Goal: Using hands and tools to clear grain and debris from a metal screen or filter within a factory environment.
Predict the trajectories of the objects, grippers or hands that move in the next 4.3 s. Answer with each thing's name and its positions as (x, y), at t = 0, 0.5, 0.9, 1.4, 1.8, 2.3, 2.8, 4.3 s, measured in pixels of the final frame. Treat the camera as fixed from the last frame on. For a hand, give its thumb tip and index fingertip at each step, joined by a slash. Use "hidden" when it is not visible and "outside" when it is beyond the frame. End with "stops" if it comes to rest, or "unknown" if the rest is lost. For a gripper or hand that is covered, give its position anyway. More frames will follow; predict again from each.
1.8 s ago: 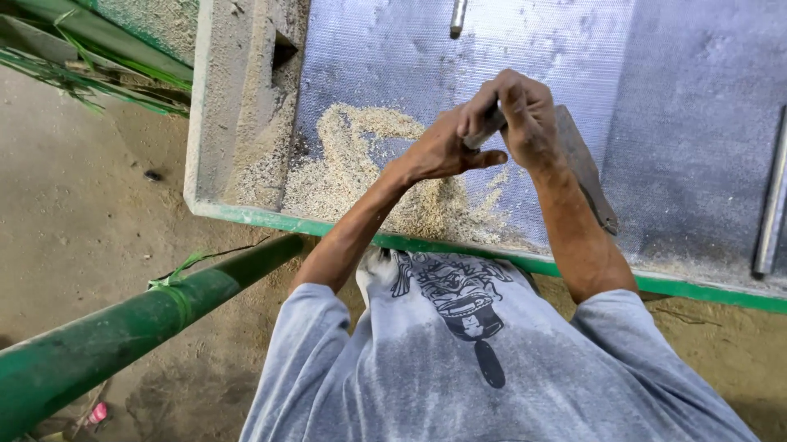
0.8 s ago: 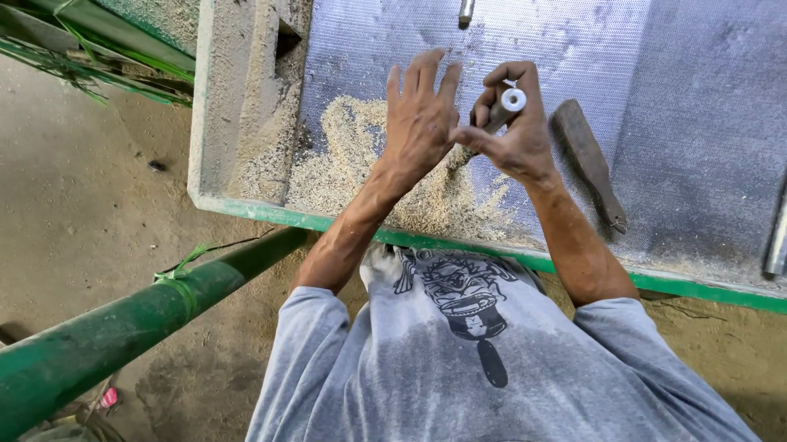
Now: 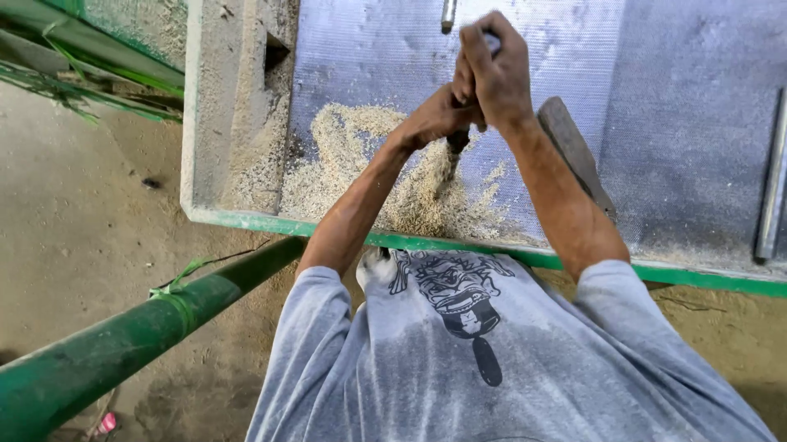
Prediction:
steel magnetic rod: (465, 108) (462, 125) (456, 125) (454, 129) (456, 124) (461, 127) (465, 127) (473, 126)
left hand: (487, 120)/(481, 119) (487, 104)/(465, 120) (479, 122)/(465, 137) (474, 145)/(459, 157) (450, 90)/(469, 115) (475, 90)/(476, 109) (477, 113)/(478, 129) (493, 99)/(485, 126)
right hand: (466, 37)/(464, 49) (447, 8)/(447, 26) (445, 14)/(442, 31) (448, 20)/(444, 38) (455, 6)/(452, 19) (444, 24)/(448, 65) (445, 22)/(449, 60) (475, 10)/(464, 43)

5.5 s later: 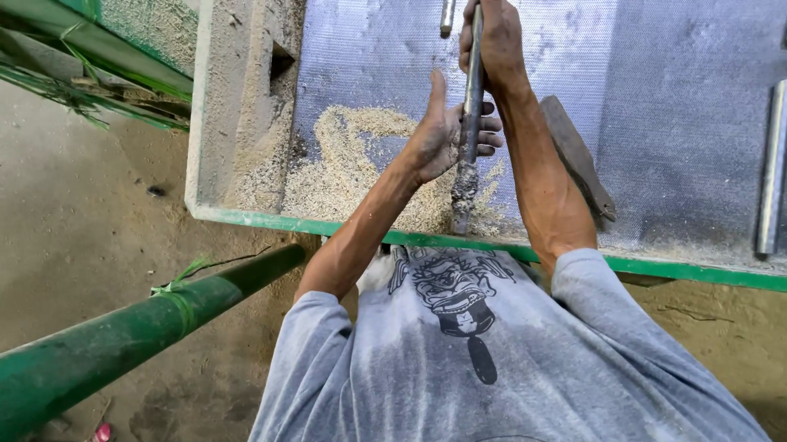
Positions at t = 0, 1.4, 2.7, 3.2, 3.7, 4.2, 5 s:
steel magnetic rod: (471, 118) (463, 111) (486, 104) (481, 112) (475, 98) (477, 91) (482, 77)
left hand: (429, 76)/(489, 106) (483, 69)/(484, 103) (494, 91)/(495, 136) (497, 144)/(502, 164) (472, 105)/(491, 132) (496, 113)/(488, 127) (490, 138)/(483, 149)
right hand: outside/(467, 19) outside/(471, 2) (499, 7)/(490, 12) (484, 13)/(478, 27) outside/(479, 18) outside/(469, 8) outside/(480, 1)

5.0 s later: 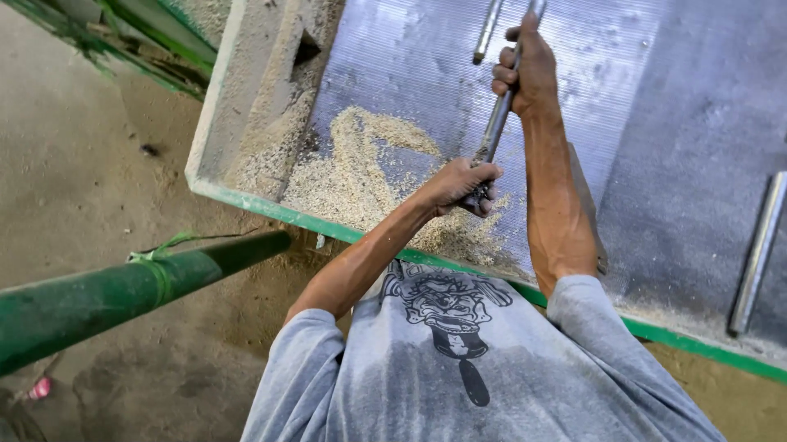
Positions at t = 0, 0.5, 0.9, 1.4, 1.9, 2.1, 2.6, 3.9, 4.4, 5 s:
steel magnetic rod: (502, 108) (502, 115) (495, 122) (507, 113) (514, 109) (507, 109) (503, 113) (530, 97) (506, 109) (523, 110)
left hand: (500, 169)/(491, 178) (498, 188)/(484, 206) (502, 188)/(478, 197) (528, 111)/(515, 140) (530, 161)/(529, 176) (525, 162)/(525, 176) (517, 173)/(509, 187) (489, 216)/(475, 219) (504, 101)/(511, 145) (528, 188)/(518, 202)
right hand: (535, 18)/(510, 36) (534, 27)/(511, 45) (522, 40)/(502, 59) (541, 13)/(514, 34) (552, 13)/(512, 39) (539, 13)/(505, 42) (535, 22)/(503, 46) outside/(553, 26) (565, 15)/(518, 50) (587, 4)/(539, 47)

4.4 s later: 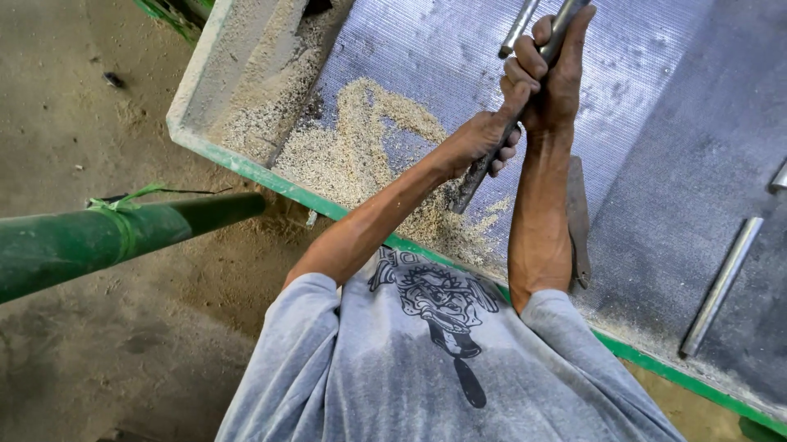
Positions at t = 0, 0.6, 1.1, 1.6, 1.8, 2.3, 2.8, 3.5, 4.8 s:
steel magnetic rod: (516, 108) (533, 112) (477, 104) (455, 98) (457, 97) (502, 76) (493, 97) (513, 67) (504, 84)
left hand: (517, 99)/(512, 146) (521, 192)/(507, 205) (497, 163)/(473, 174) (481, 158)/(468, 167) (479, 169)/(468, 178) (446, 170)/(446, 165) (513, 127)/(497, 147) (469, 169)/(471, 169) (502, 172)/(487, 184)
right hand: (596, 24)/(541, 49) (619, 17)/(563, 51) (490, 21)/(462, 40) (461, 7)/(434, 30) outside/(438, 11) outside (528, 10)/(488, 39) outside/(540, 11) outside

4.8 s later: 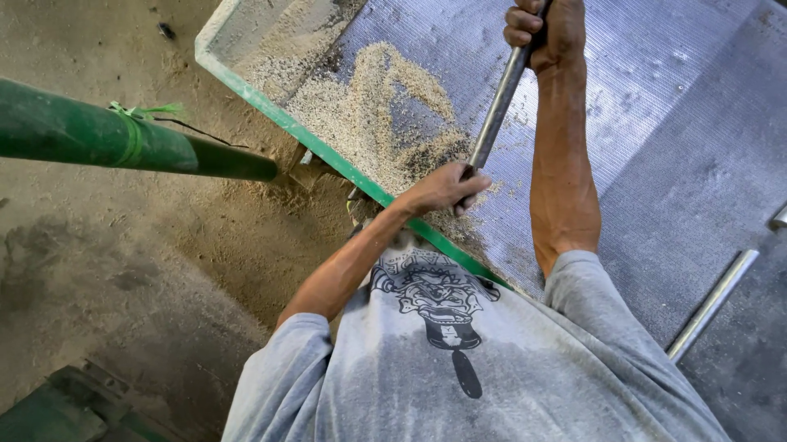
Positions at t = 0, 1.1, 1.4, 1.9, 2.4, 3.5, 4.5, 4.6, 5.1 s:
steel magnetic rod: (507, 88) (509, 97) (518, 97) (527, 92) (525, 93) (537, 96) (530, 106) stops
left hand: (489, 173)/(472, 184) (490, 156)/(475, 173) (435, 150)/(467, 157) (441, 169)/(464, 183) (446, 179)/(461, 188) (429, 176)/(451, 181) (469, 198)/(466, 199) (468, 199)/(471, 199) (470, 204)/(464, 172)
right hand: outside/(543, 5) outside/(562, 3) outside outside/(607, 14) outside/(606, 11) outside/(609, 20) (611, 5)/(596, 35) (610, 7)/(597, 34) (617, 1)/(599, 37)

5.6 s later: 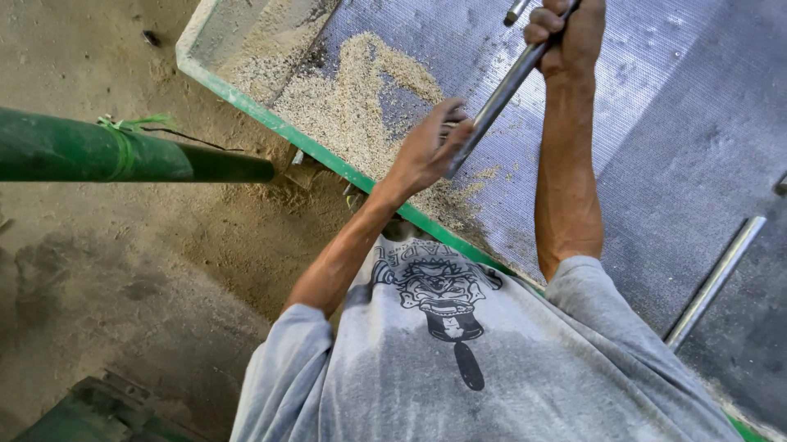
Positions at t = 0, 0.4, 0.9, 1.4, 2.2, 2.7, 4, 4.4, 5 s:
steel magnetic rod: (512, 81) (502, 87) (520, 64) (496, 95) (510, 82) (504, 122) (507, 146) (529, 126) (487, 115)
left hand: (466, 128)/(462, 104) (479, 151)/(459, 169) (411, 106)/(445, 118) (491, 74)/(499, 89) (489, 140)/(469, 141) (457, 153)/(451, 195) (454, 170)/(463, 209) (379, 115)/(421, 106) (453, 159)/(438, 152)
right hand: outside outside outside/(596, 1) outside/(547, 4) outside/(563, 13) outside/(588, 17) (554, 85)/(534, 119) (585, 80)/(561, 122) (532, 57)/(520, 96)

